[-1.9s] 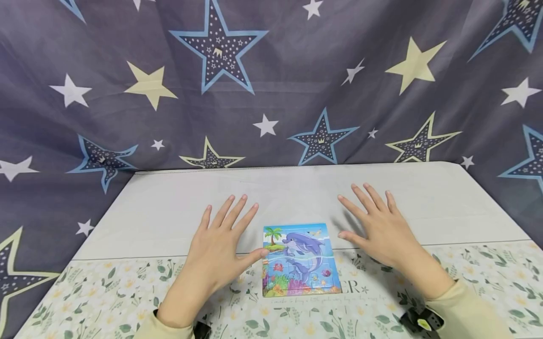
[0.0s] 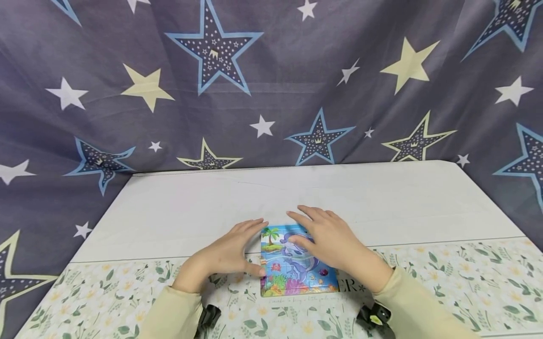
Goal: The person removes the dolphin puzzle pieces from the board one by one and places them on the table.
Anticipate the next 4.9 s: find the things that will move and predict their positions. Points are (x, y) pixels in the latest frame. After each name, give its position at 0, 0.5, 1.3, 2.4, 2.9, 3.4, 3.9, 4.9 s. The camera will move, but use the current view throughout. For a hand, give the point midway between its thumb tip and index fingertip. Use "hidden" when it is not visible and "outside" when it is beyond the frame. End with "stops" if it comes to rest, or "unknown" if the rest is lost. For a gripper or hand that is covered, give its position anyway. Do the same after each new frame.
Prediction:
palm tree puzzle piece: (271, 237) (271, 237) (271, 237) (271, 239) (271, 239) (273, 238) (273, 239) (301, 207)
right hand: (283, 225) (274, 229) (268, 240) (268, 240) (267, 240) (268, 237) (268, 234) (300, 200)

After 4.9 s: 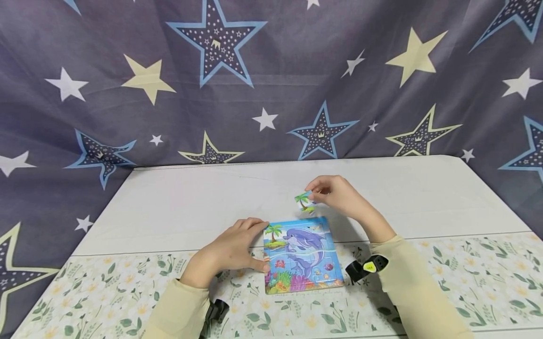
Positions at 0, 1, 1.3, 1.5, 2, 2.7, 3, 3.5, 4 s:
palm tree puzzle piece: (305, 202) (331, 191) (333, 192) stops
right hand: (303, 194) (330, 183) (332, 185) (333, 187) (334, 188) (309, 192) (297, 204) (283, 222) (280, 235)

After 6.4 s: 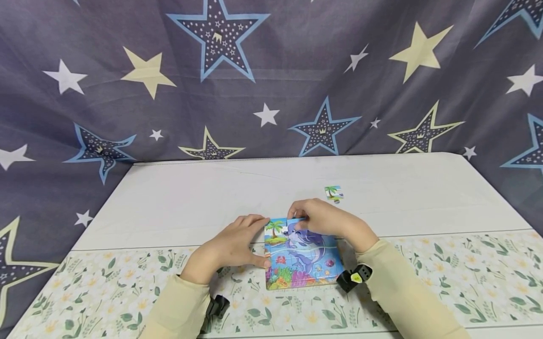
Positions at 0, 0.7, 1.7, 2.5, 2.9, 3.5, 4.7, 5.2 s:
dolphin head puzzle piece: (296, 226) (299, 221) (329, 195) (350, 185) (358, 186) (361, 191) (364, 195) (364, 195)
right hand: (286, 224) (290, 217) (321, 189) (343, 177) (351, 176) (355, 183) (350, 178) (340, 177)

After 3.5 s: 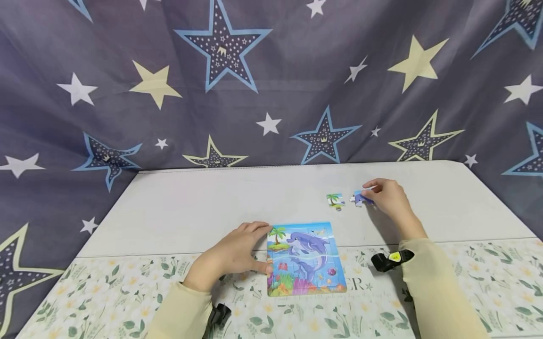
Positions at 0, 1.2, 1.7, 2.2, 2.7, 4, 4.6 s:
right hand: (357, 190) (352, 184) (341, 184) (322, 198) (316, 212) (307, 240) (306, 242)

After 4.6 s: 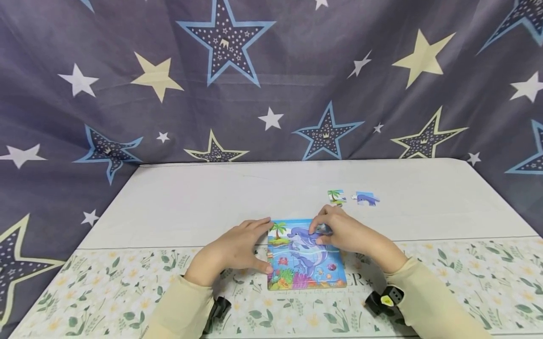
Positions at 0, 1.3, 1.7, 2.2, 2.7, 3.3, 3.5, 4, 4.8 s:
sky and dolphin back puzzle piece: (321, 230) (319, 228) (319, 228) (320, 227) (327, 219) (349, 201) (359, 198) (374, 194) (391, 196)
right hand: (307, 238) (306, 235) (307, 229) (308, 224) (317, 212) (342, 195) (349, 192) (367, 187) (385, 187)

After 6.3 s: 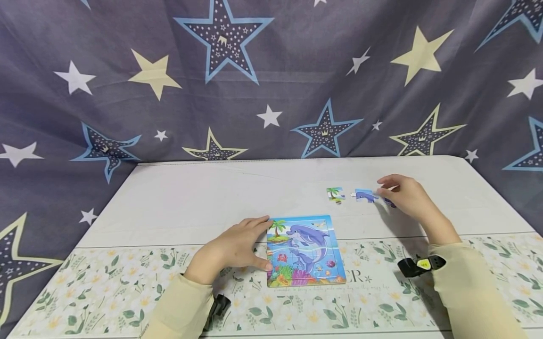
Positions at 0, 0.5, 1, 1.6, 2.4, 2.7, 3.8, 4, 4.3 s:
right hand: (371, 185) (340, 191) (313, 208) (290, 233) (283, 244) stops

